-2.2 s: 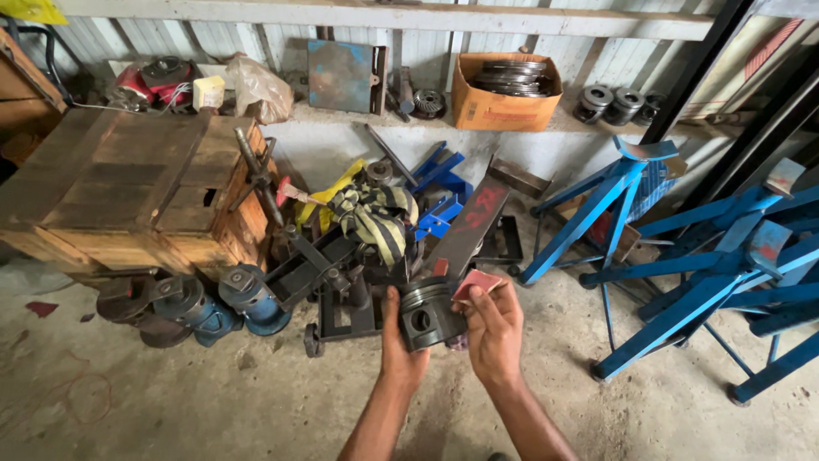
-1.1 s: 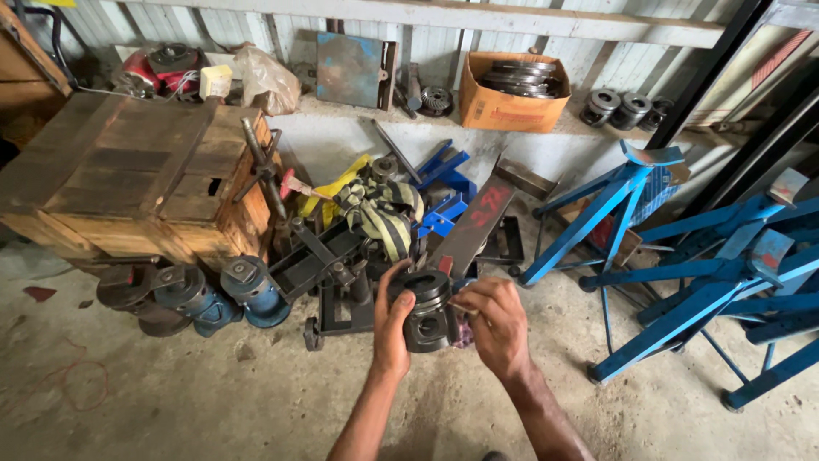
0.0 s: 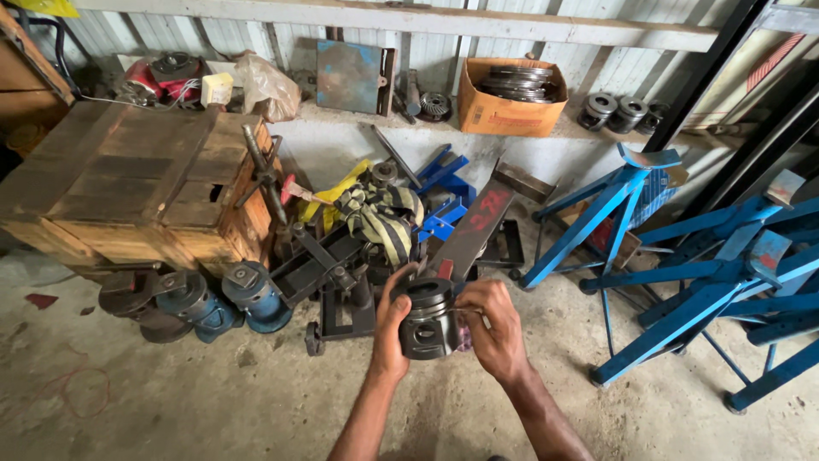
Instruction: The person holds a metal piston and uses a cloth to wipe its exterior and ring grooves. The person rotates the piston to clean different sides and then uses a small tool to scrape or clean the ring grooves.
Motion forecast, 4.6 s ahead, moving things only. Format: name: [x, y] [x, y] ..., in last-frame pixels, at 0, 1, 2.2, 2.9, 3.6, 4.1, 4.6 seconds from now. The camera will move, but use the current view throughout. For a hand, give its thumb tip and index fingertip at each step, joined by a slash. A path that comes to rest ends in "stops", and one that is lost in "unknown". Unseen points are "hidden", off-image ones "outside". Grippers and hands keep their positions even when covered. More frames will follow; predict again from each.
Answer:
small piece of red sandpaper: [462, 307] [454, 303] [454, 299] [462, 291] [453, 301] [456, 299] [466, 290]
left hand: [405, 299]/[413, 268] [396, 294]/[410, 271] [389, 290]/[410, 271] [401, 289]/[409, 269] [396, 297]/[402, 264] [405, 297]/[402, 265] [418, 298]/[399, 266]
right hand: [470, 309]/[463, 302] [465, 313]/[452, 305] [461, 310]/[454, 302] [453, 316]/[442, 307] [460, 310]/[450, 303] [461, 313]/[451, 304] [456, 316]/[446, 309]

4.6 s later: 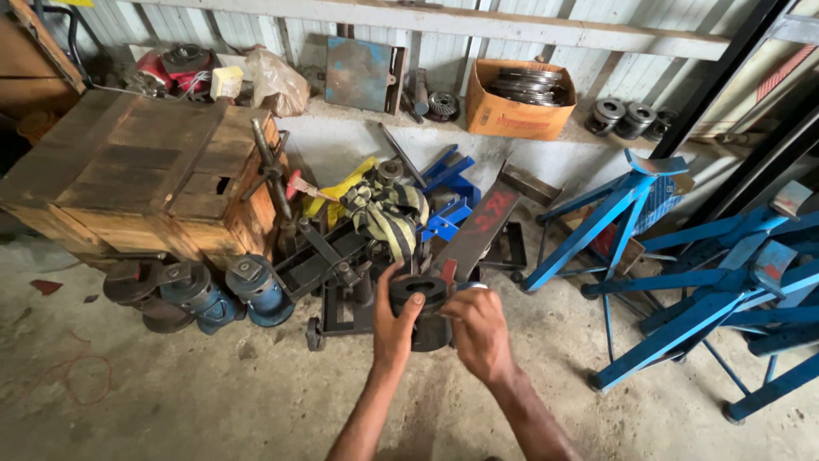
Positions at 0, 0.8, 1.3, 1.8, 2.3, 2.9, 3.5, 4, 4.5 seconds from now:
left hand: [420, 296]/[402, 264] [421, 293]/[402, 266] [415, 288]/[402, 270] [410, 288]/[402, 270] [412, 290]/[401, 271] [391, 295]/[396, 258] [386, 294]/[390, 257] [382, 293]/[391, 257] [398, 294]/[400, 260]
right hand: [457, 314]/[448, 308] [453, 314]/[446, 307] [451, 313]/[441, 308] [452, 314]/[441, 307] [453, 314]/[443, 307] [482, 286]/[496, 269] [474, 301]/[468, 278] [484, 293]/[478, 288] [459, 301]/[461, 293]

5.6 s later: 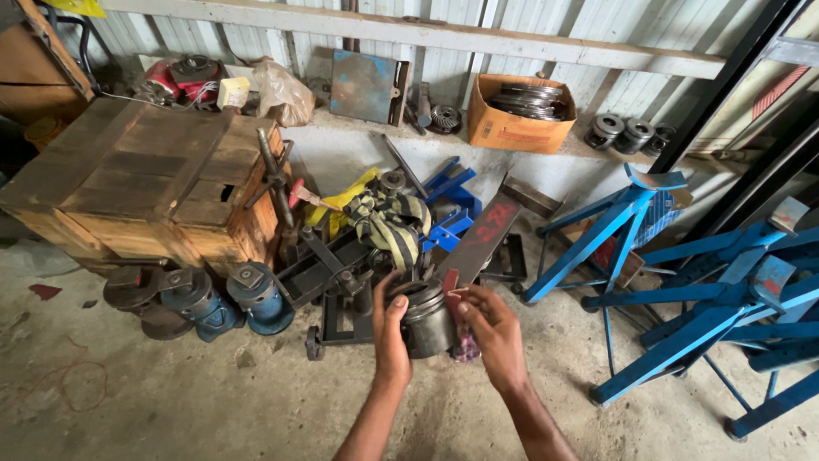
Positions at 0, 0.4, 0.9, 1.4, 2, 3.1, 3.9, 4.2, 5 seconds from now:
right hand: [464, 307]/[464, 289] [464, 309]/[460, 298] [458, 319]/[452, 296] [481, 304]/[469, 307] [475, 309]/[470, 310] [463, 318]/[459, 306] [459, 316]/[454, 306] [456, 324]/[451, 312] [461, 318]/[457, 308]

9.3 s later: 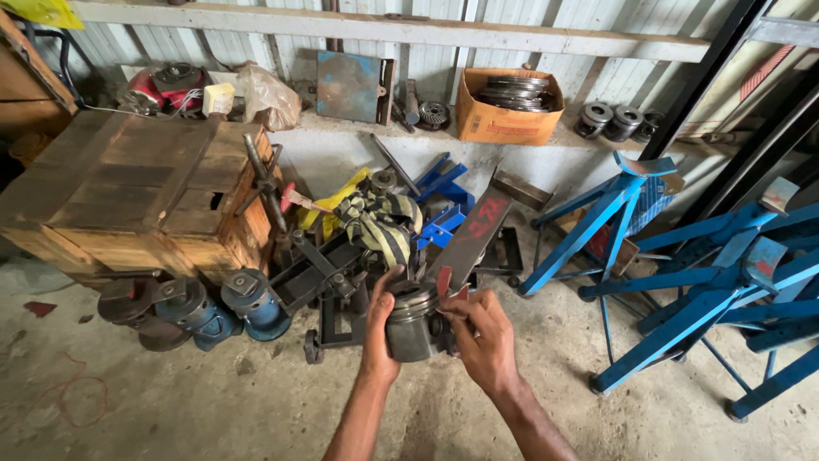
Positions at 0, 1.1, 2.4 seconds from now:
left hand: [387, 296]/[400, 268] [394, 303]/[407, 268] [411, 302]/[393, 270]

